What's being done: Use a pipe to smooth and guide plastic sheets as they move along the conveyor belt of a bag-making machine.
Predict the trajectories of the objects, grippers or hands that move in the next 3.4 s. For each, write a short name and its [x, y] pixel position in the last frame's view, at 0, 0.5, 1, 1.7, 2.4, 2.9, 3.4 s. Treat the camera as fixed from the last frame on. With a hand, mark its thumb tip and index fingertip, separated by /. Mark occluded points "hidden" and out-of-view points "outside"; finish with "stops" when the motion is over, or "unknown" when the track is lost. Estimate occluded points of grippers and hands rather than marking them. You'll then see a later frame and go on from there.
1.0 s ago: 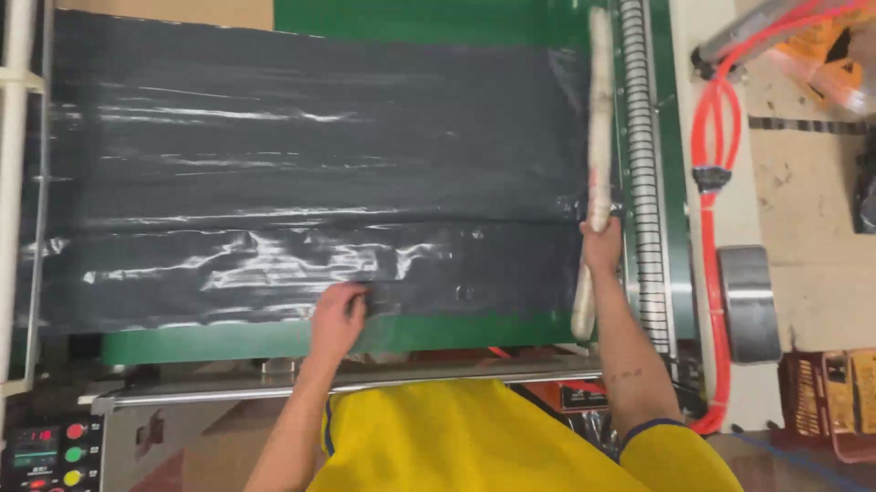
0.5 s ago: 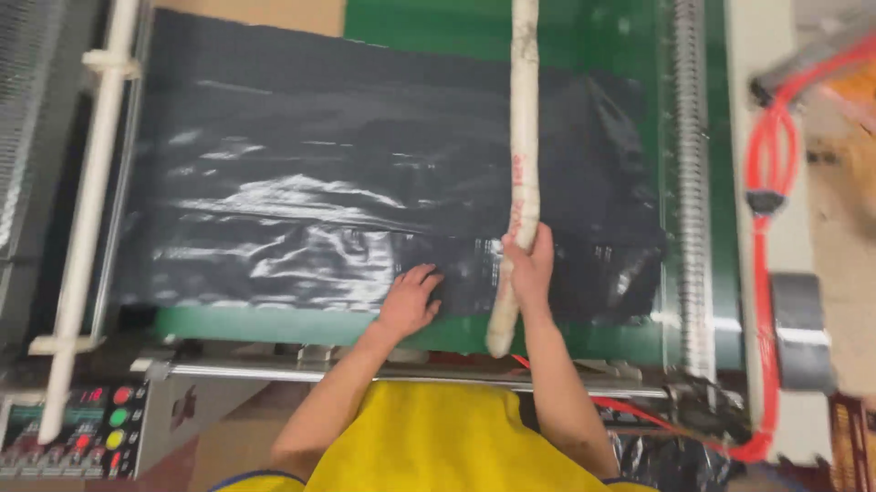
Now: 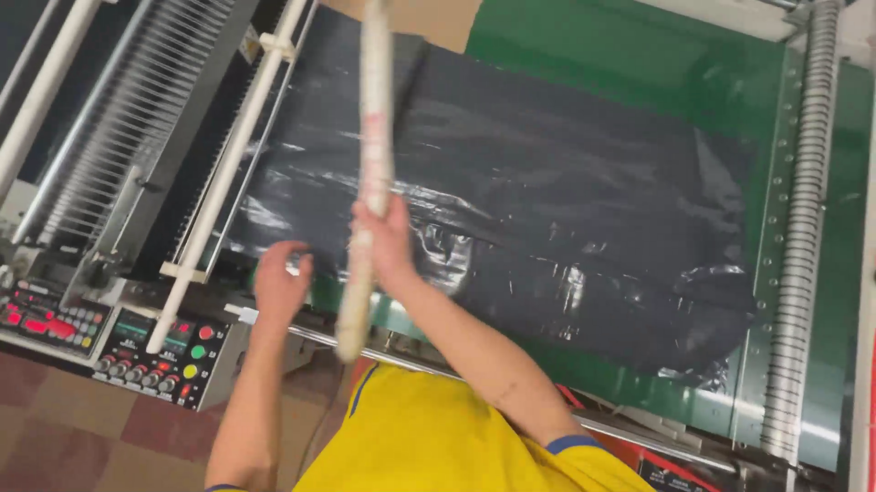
white wrapped pipe: [374, 171] [689, 223] [671, 215] [367, 155] [743, 247] [581, 176] [340, 153]
black plastic sheet: [322, 144] [483, 178] [496, 185] [537, 214] hidden hidden hidden
black plastic sheet: hidden hidden hidden [319, 138] [486, 181] [479, 181] [548, 213]
left hand: [312, 257]/[309, 246] [457, 286]/[462, 278] [527, 331]/[539, 307] [334, 274]/[330, 260] [552, 320]/[566, 303] [499, 311]/[508, 289] [314, 278]/[313, 270]
right hand: [363, 205]/[375, 199] [657, 284]/[669, 294] [626, 273]/[650, 270] [347, 194]/[369, 185] [709, 293]/[734, 298] [537, 243]/[559, 232] [332, 200]/[354, 193]

